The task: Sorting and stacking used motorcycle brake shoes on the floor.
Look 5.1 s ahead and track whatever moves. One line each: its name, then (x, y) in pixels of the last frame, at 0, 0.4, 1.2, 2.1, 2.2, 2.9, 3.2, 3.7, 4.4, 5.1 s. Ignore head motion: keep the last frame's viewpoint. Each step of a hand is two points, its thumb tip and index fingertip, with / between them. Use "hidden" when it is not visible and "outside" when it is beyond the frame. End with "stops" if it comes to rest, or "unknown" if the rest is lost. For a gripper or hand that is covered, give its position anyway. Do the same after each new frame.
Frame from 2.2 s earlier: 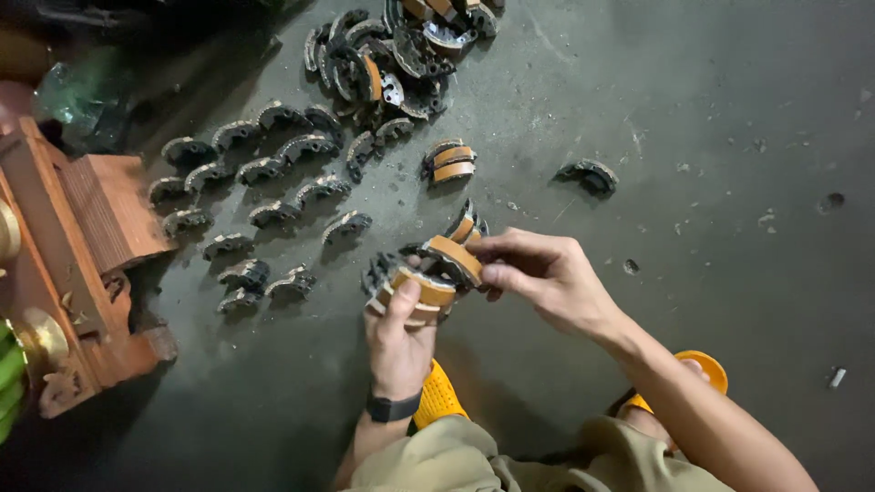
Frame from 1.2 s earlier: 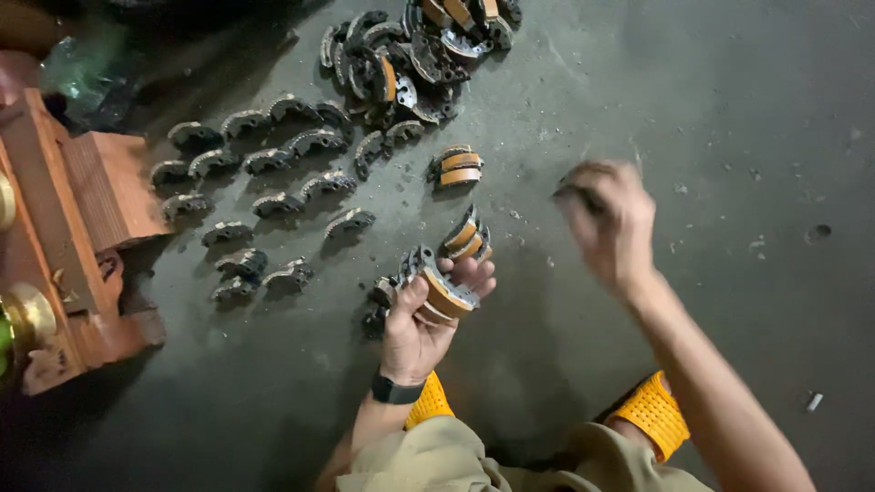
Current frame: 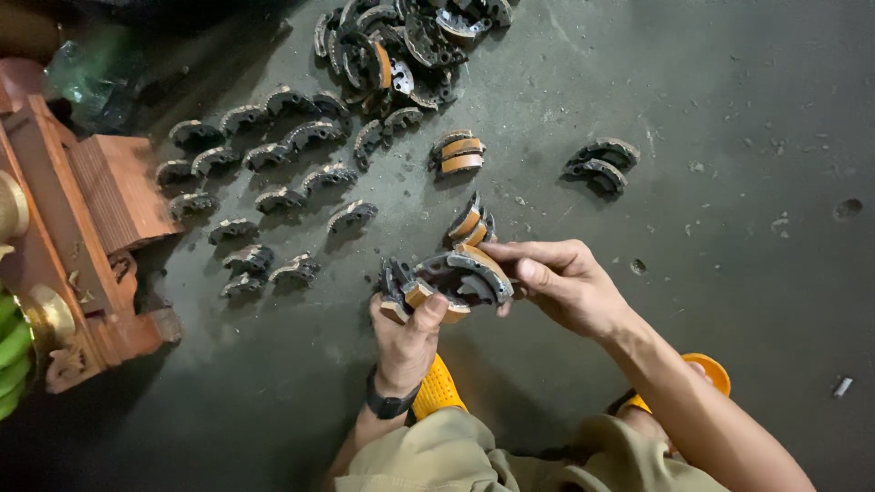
brake shoe with orange lining: (472, 269) (474, 271) (467, 287) (484, 292) (485, 292) (460, 275) (497, 267) (639, 135) (620, 142) (620, 142)
worn brake shoe with grey metal side: (422, 294) (426, 297) (426, 302) (440, 266) (442, 266) (445, 272) (447, 275) (454, 288) (462, 288) (514, 236)
worn grey brake shoe: (392, 305) (395, 310) (395, 316) (421, 279) (425, 278) (424, 284) (423, 287) (406, 299) (408, 305) (450, 266)
left hand: (437, 302)/(435, 275) (443, 306)/(436, 278) (462, 307)/(457, 273) (455, 274)/(465, 259) (458, 273)/(469, 259) (425, 257)/(477, 243) (468, 278)/(471, 254) (447, 290)/(473, 259) (444, 289)/(481, 250) (391, 258)/(464, 232)
right hand: (525, 268)/(490, 252) (519, 276)/(487, 252) (504, 306)/(491, 275) (506, 285)/(497, 272) (506, 284)/(500, 271) (546, 247)/(533, 237) (512, 284)/(507, 251) (648, 136)/(635, 129) (475, 325)/(473, 276) (546, 240)/(524, 222)

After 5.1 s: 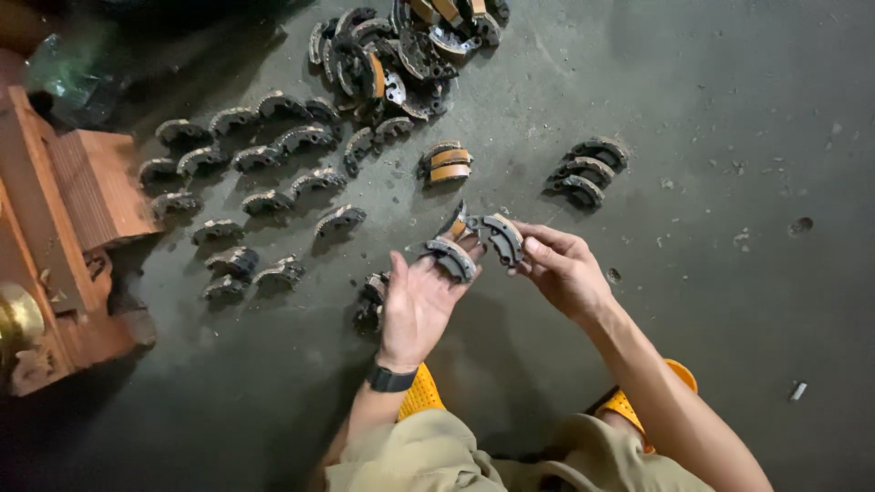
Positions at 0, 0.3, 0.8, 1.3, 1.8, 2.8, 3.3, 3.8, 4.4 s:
worn brake shoe with grey metal side: (500, 238) (502, 238) (502, 213) (532, 124) (528, 128) (528, 128) (528, 128) (528, 128) hidden
worn grey brake shoe: (450, 257) (452, 259) (425, 215) (495, 132) (548, 70) (494, 85) (494, 85) hidden hidden
dark curved brake shoe: hidden hidden hidden (470, 6) (470, 6) (469, 3) outside stops
left hand: (387, 252)/(455, 231) (388, 253)/(456, 233) (382, 210)/(440, 182) (427, 207)/(429, 188) (419, 244)/(421, 203) (415, 228)/(414, 196) stops
right hand: (531, 241)/(510, 225) (530, 243)/(509, 225) (476, 224)/(483, 179) (541, 125)/(540, 107) (578, 79)/(581, 64) (470, 10)/(491, 8) outside (452, 23)/(464, 1) (421, 20)/(432, 9)

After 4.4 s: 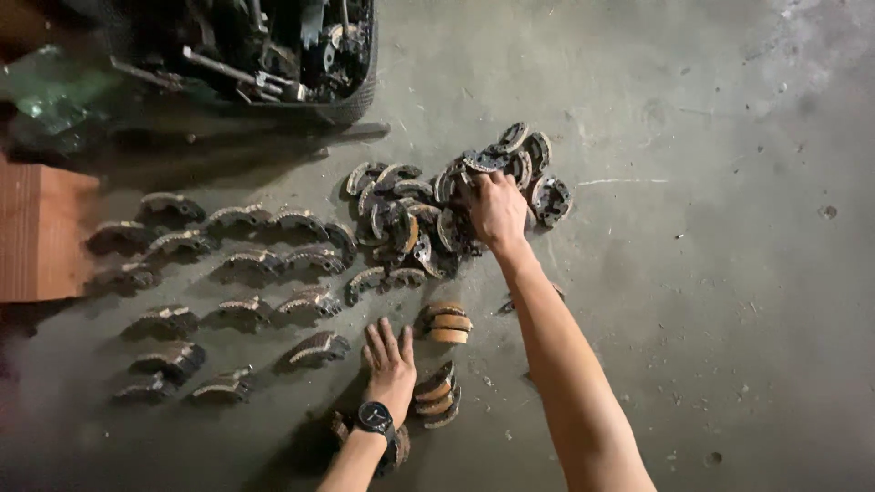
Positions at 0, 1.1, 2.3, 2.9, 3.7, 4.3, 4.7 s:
orange-faced brake shoe: (476, 184) (502, 180) hidden hidden hidden hidden hidden
right hand: (465, 189)/(475, 183) (498, 224)/(501, 196) (467, 233)/(475, 202) (442, 257)/(429, 228) (462, 267)/(454, 246) (450, 252)/(461, 234) (403, 258)/(402, 250)

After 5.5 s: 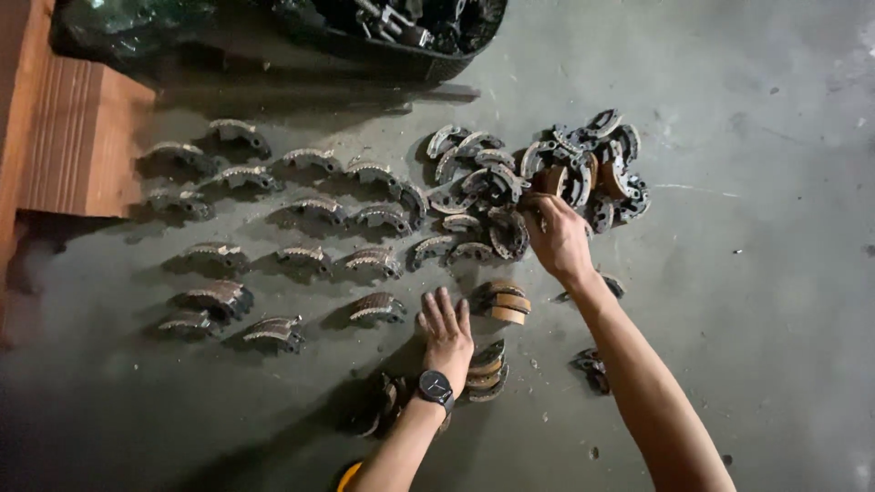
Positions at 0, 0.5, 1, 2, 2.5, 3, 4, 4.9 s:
brake shoe with bright orange lining: hidden hidden hidden hidden (566, 193) (566, 193) (489, 179) (464, 176)
right hand: (525, 215)/(527, 203) (482, 198)/(501, 175) (467, 166)/(463, 150) (531, 192)/(528, 178) (522, 246)/(528, 227) (558, 260)/(582, 279) (485, 237)/(486, 204) (541, 228)/(568, 196)

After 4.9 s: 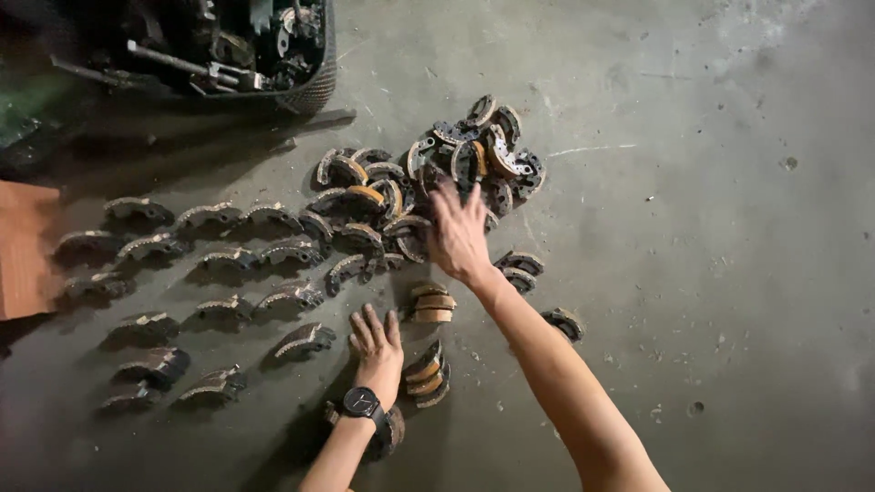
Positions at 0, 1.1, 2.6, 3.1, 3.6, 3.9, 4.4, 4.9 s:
dark brake shoe with orange lining: (472, 159) (472, 159) (564, 179) (560, 197) stops
right hand: (436, 225)/(450, 188) (582, 170)/(586, 161) (591, 172)/(591, 164) (593, 184)/(592, 180) (597, 168)/(597, 161) (501, 168)/(506, 143) (464, 181)/(485, 158) (589, 162)/(589, 162)

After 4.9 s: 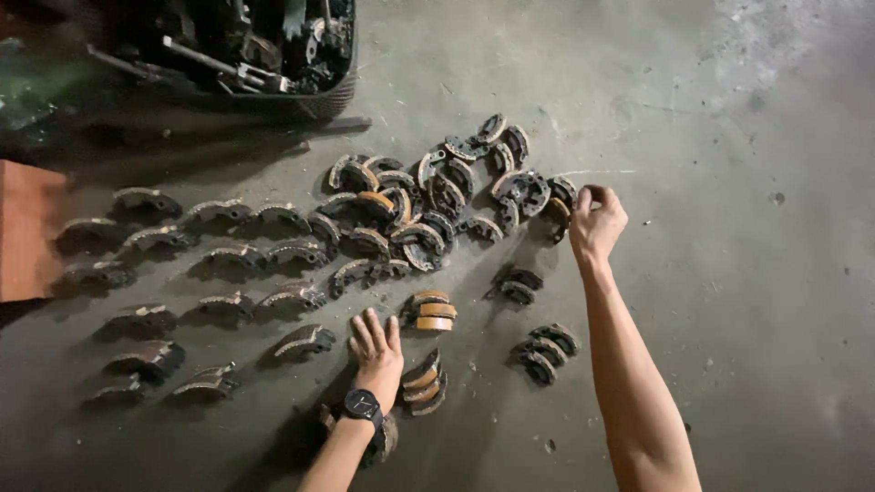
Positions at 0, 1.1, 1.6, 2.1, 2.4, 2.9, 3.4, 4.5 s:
brake shoe with bright orange lining: (372, 202) (372, 202) (372, 202) (372, 202) (372, 202) (372, 202) (372, 202) (427, 191)
grimy curved brake shoe: hidden (424, 238) (433, 235) (469, 177) (478, 159) stops
tan-lined brake shoe: hidden hidden hidden hidden (428, 239) (414, 221) (456, 185) hidden
right hand: (587, 189)/(587, 188) (498, 181)/(501, 173) (435, 232)/(440, 211) (469, 213)/(482, 180) (453, 240)/(455, 224) (403, 205)/(415, 205) (420, 208)/(430, 195) (416, 207)/(421, 192)

